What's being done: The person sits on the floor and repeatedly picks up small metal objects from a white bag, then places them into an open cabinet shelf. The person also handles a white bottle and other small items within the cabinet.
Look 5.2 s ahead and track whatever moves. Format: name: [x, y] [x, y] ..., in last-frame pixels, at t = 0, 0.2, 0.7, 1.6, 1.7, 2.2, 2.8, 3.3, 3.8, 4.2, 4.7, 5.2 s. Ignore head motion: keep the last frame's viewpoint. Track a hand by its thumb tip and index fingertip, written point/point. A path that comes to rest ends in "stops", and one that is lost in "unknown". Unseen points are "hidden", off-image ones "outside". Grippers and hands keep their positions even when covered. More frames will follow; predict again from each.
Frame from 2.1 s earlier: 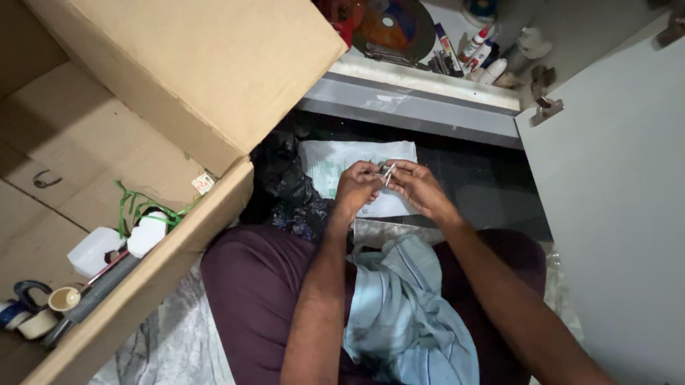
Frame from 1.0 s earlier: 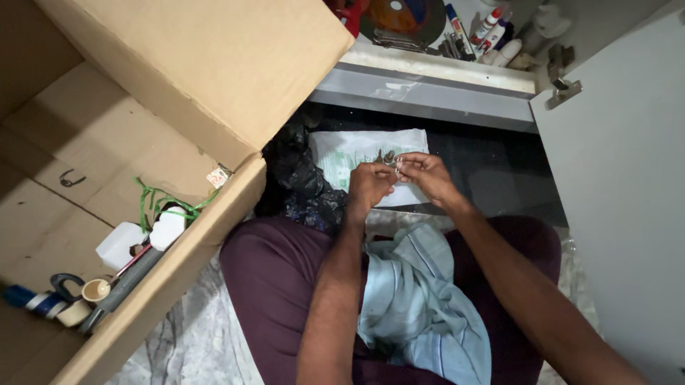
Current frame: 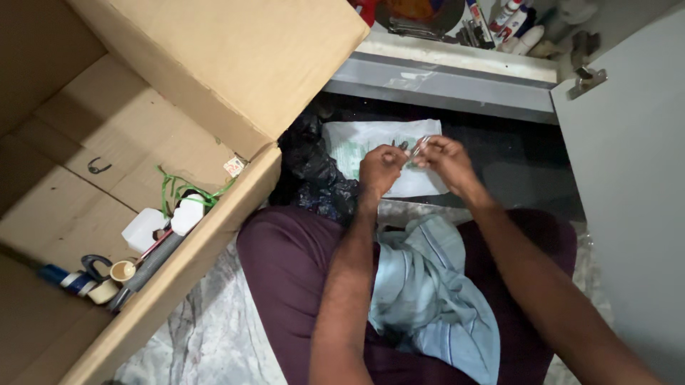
bunch of silver metal bits: [417, 149] [411, 157] [415, 147] [467, 98] [477, 77] [479, 38] [469, 34] [469, 36] [473, 34] [473, 35] [472, 32] hidden
left hand: [406, 156]/[403, 157] [408, 159]/[409, 157] [414, 158]/[406, 156] [423, 106]/[416, 94] [424, 101]/[418, 91] [422, 96]/[418, 87] [426, 93]/[419, 88] [425, 93]/[419, 89] [427, 98]/[419, 90] [425, 97]/[418, 90] [425, 97]/[418, 90] [422, 106]/[417, 98]
right hand: [424, 148]/[418, 146] [414, 157]/[409, 154] [419, 147]/[413, 145] [464, 103]/[464, 101] [471, 81]/[475, 77] [480, 38]/[486, 34] [474, 35]/[482, 30] [473, 34]/[479, 31] [479, 33]/[481, 28] [476, 37]/[478, 30] [482, 44]/[479, 34] [467, 69]/[469, 57]

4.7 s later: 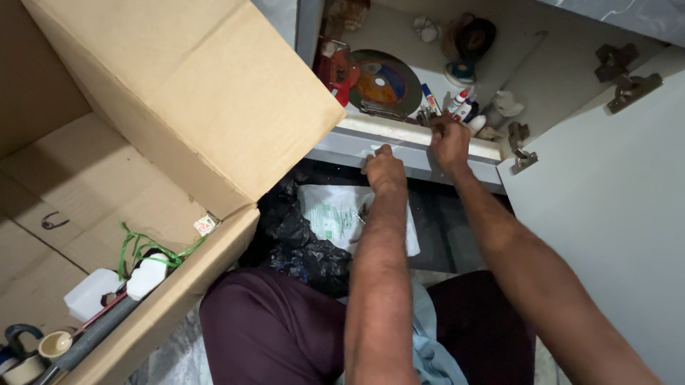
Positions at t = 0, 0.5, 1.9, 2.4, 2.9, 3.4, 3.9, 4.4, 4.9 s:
left hand: [393, 169]/[386, 163] [391, 177]/[386, 169] [337, 228]/[339, 230] [344, 220]/[342, 218] [365, 216]/[369, 218] [371, 221]/[374, 219] [372, 217]/[375, 219] [373, 222]/[376, 225] [365, 225]/[373, 221]
right hand: [438, 129]/[435, 122] [428, 148]/[429, 139] [381, 230]/[378, 224] [385, 224]/[379, 220] [375, 226]/[371, 224] [385, 222]/[380, 217] [380, 229]/[376, 225] [383, 229]/[378, 223] [385, 230]/[383, 223]

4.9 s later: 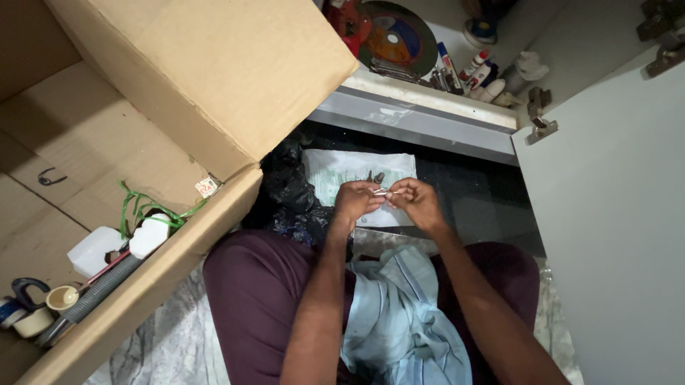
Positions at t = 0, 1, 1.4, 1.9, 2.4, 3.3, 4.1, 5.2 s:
left hand: [370, 191]/[378, 188] [376, 192]/[379, 189] [378, 190]/[380, 189] [378, 183]/[376, 191] [373, 179]/[375, 189] [370, 181]/[370, 195] [384, 180]/[384, 186] [384, 180]/[381, 184]

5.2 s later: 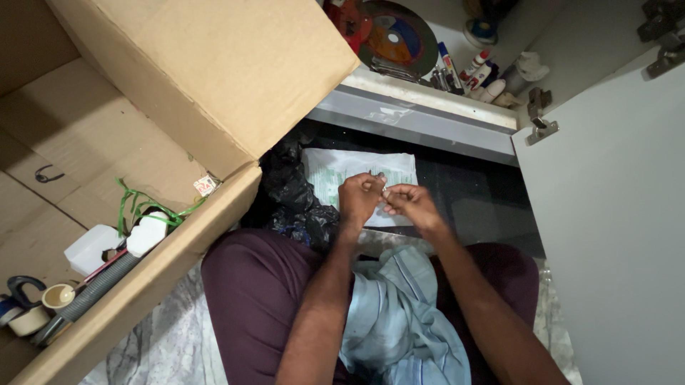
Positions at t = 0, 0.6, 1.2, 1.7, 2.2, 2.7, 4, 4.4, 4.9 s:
bunch of thin silver metal pins: [385, 192] [424, 157] [454, 106] [452, 86] [454, 82] [458, 86] hidden hidden hidden
left hand: [384, 178]/[381, 183] [394, 174]/[389, 155] [399, 141]/[398, 114] [399, 149]/[401, 116] [409, 176]/[405, 114] [408, 177]/[405, 115] [405, 178]/[404, 115] [402, 175]/[403, 115] [372, 182]/[380, 164]
right hand: [389, 194]/[383, 194] [423, 168]/[418, 166] [453, 117]/[452, 117] [456, 91]/[456, 85] [456, 88]/[459, 85] [457, 91]/[458, 85] [428, 93]/[445, 104] [447, 100]/[459, 94] [415, 164]/[415, 153]

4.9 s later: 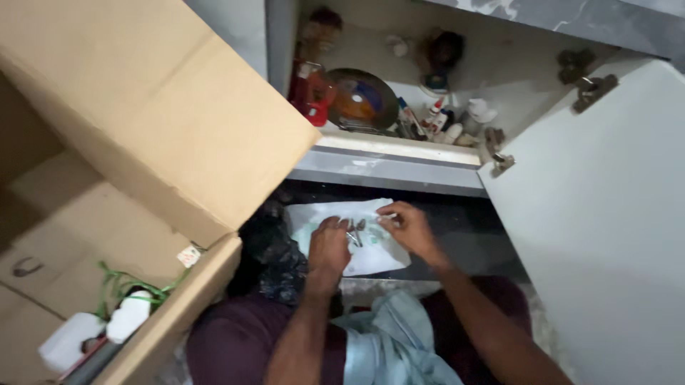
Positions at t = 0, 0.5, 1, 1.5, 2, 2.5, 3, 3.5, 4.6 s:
left hand: [344, 243]/[349, 225] [345, 243]/[348, 243] [342, 254]/[342, 254] [338, 261]/[330, 249] [330, 257]/[326, 250] [329, 264]/[336, 242] [337, 262]/[332, 243] [329, 261]/[335, 251] [333, 256]/[336, 254]
right hand: [381, 222]/[380, 211] [368, 241]/[362, 224] [363, 248]/[359, 233] [357, 260]/[355, 249] [350, 259]/[340, 243] [354, 256]/[346, 247] [353, 256]/[348, 247] [356, 249]/[351, 244] [355, 243]/[348, 245]

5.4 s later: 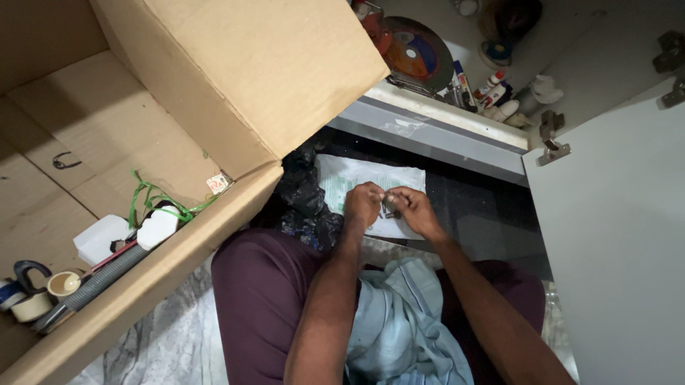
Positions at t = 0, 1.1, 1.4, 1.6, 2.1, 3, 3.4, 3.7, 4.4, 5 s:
small dark metal bits: [384, 197] [387, 195] [388, 196] [395, 193] [442, 167] [461, 100] [473, 101] [465, 102] [462, 105] hidden
left hand: [380, 195]/[382, 193] [383, 194]/[384, 190] [387, 194]/[385, 191] [394, 190]/[395, 186] [405, 160]/[417, 125] [414, 177]/[417, 130] [414, 179]/[417, 129] [407, 172]/[417, 128] [414, 183]/[416, 131] [413, 185]/[417, 129]
right hand: [391, 199]/[386, 196] [393, 199]/[389, 193] [391, 202]/[391, 195] [400, 197]/[398, 189] [444, 166]/[446, 163] [466, 101]/[472, 98] [477, 102]/[479, 96] [469, 105]/[473, 97] [467, 105]/[464, 100] [450, 162]/[458, 148]

